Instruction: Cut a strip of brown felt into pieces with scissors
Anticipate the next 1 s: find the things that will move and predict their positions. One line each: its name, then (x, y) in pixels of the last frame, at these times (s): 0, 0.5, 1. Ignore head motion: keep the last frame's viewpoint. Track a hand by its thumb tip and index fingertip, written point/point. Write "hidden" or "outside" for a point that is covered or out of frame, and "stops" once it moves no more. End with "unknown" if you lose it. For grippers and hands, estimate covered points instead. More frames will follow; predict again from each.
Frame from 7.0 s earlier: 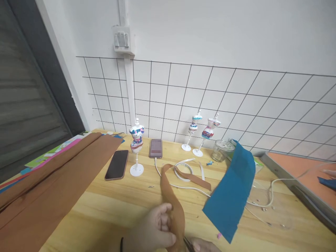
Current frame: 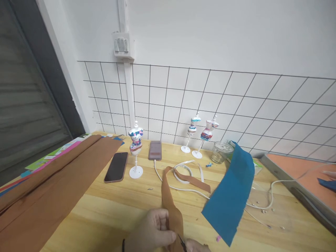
left hand: (181, 241)/(182, 228) (178, 242)/(181, 228) outside/(181, 249)

